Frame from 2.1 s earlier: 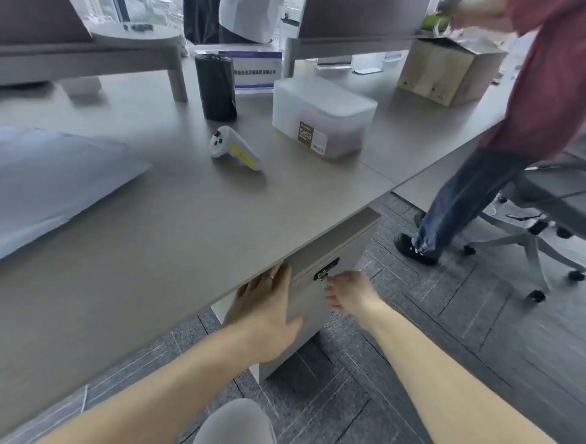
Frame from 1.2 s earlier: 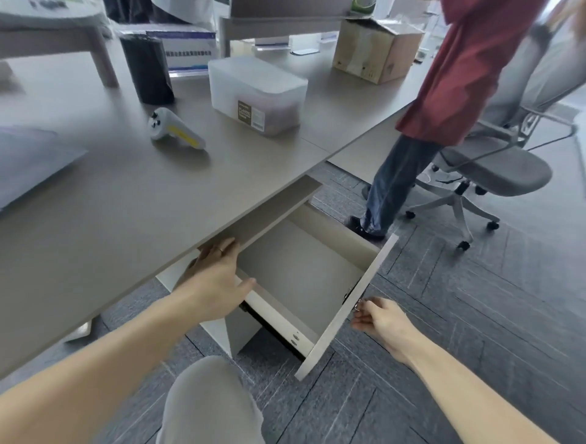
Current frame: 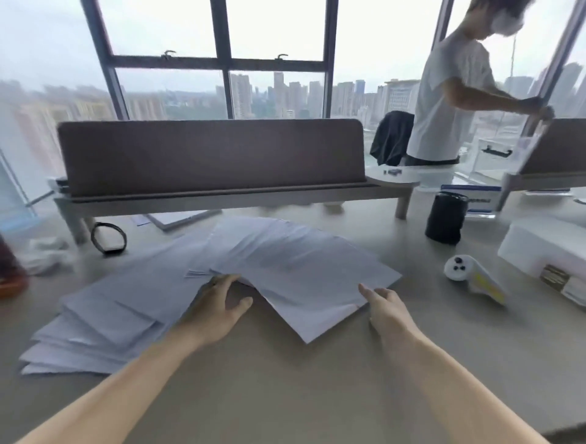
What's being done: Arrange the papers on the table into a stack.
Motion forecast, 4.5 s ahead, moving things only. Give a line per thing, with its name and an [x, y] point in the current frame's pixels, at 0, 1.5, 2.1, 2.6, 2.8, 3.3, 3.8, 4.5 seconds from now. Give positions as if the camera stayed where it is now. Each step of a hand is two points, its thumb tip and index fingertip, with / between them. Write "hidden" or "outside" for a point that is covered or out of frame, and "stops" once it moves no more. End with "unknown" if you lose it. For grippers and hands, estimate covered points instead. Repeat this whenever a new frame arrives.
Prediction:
stack of white papers: [279, 270] [199, 277] [161, 301] [170, 298] [179, 297] [198, 245] [185, 215] [194, 222]
left hand: [253, 297]/[242, 278] [178, 274]/[185, 271] [116, 285]/[87, 290] [142, 301]/[120, 298] [148, 285]/[136, 286] [172, 255]/[168, 223] [164, 219]/[146, 210] [168, 208]/[164, 198]
right hand: [357, 284]/[371, 286] [246, 276]/[270, 258] [213, 297]/[221, 287] [242, 284]/[241, 276] [247, 283]/[245, 277] [247, 240]/[254, 237] [235, 208]/[240, 196] [238, 211]/[251, 193]

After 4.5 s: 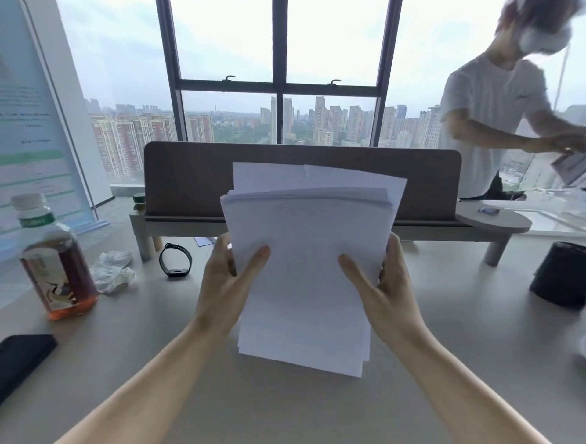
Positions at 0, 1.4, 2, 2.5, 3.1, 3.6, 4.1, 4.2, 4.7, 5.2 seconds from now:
stack of white papers: [307, 275] [314, 274] [318, 276] [335, 279] [327, 281] [320, 278] [330, 282] [330, 283] [324, 278] [311, 272]
single white paper sheet: hidden [309, 168] [201, 228] [161, 231] hidden hidden hidden hidden hidden hidden
left hand: [266, 249]/[257, 234] [251, 163]/[263, 164] [182, 242]/[174, 233] [124, 250]/[114, 250] [255, 238]/[294, 259] [273, 268]/[275, 253] [339, 230]/[360, 186] [331, 227]/[362, 187] [275, 282]/[283, 259] [258, 289]/[263, 275]
right hand: [345, 258]/[359, 236] [351, 275]/[349, 264] [361, 273]/[356, 264] [379, 275]/[373, 270] [366, 269]/[370, 249] [369, 275]/[370, 270] [362, 277]/[365, 254] [364, 278]/[364, 257] [371, 277]/[369, 270] [356, 295]/[355, 280]

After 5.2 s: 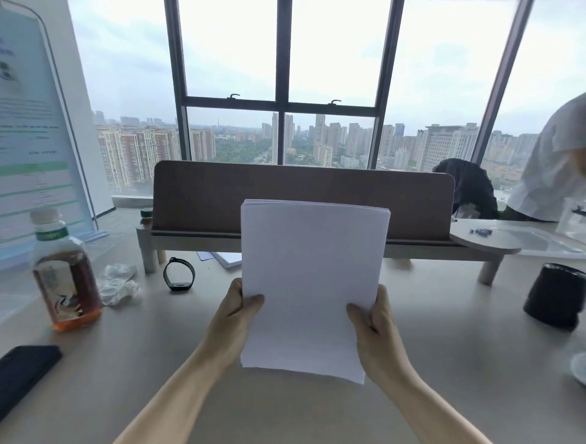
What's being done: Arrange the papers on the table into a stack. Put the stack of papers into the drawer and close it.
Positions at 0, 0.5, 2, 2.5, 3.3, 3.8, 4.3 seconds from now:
stack of white papers: [311, 288] [313, 297] [318, 301] [516, 331] hidden outside outside
left hand: [261, 304]/[266, 291] [261, 321]/[272, 301] [270, 321]/[279, 297] [420, 334]/[439, 313] outside outside outside
right hand: [354, 312]/[353, 298] [355, 327]/[352, 305] [366, 327]/[362, 305] outside unknown

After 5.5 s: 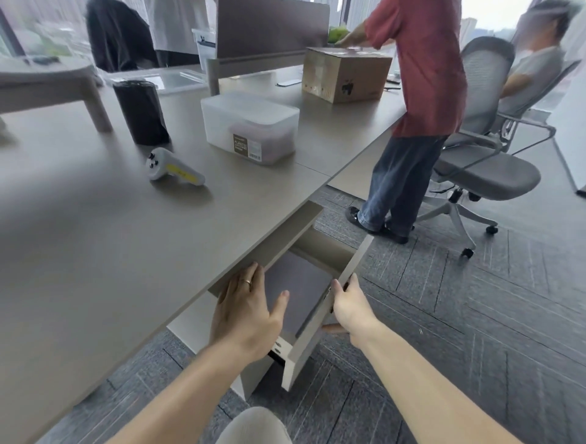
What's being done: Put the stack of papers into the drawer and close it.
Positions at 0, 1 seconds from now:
light gray cabinet drawer: [309, 298] [275, 266]
left hand: [283, 286]/[259, 259] [263, 292]/[256, 259]
right hand: [334, 278]/[344, 270] [290, 259]/[303, 234]

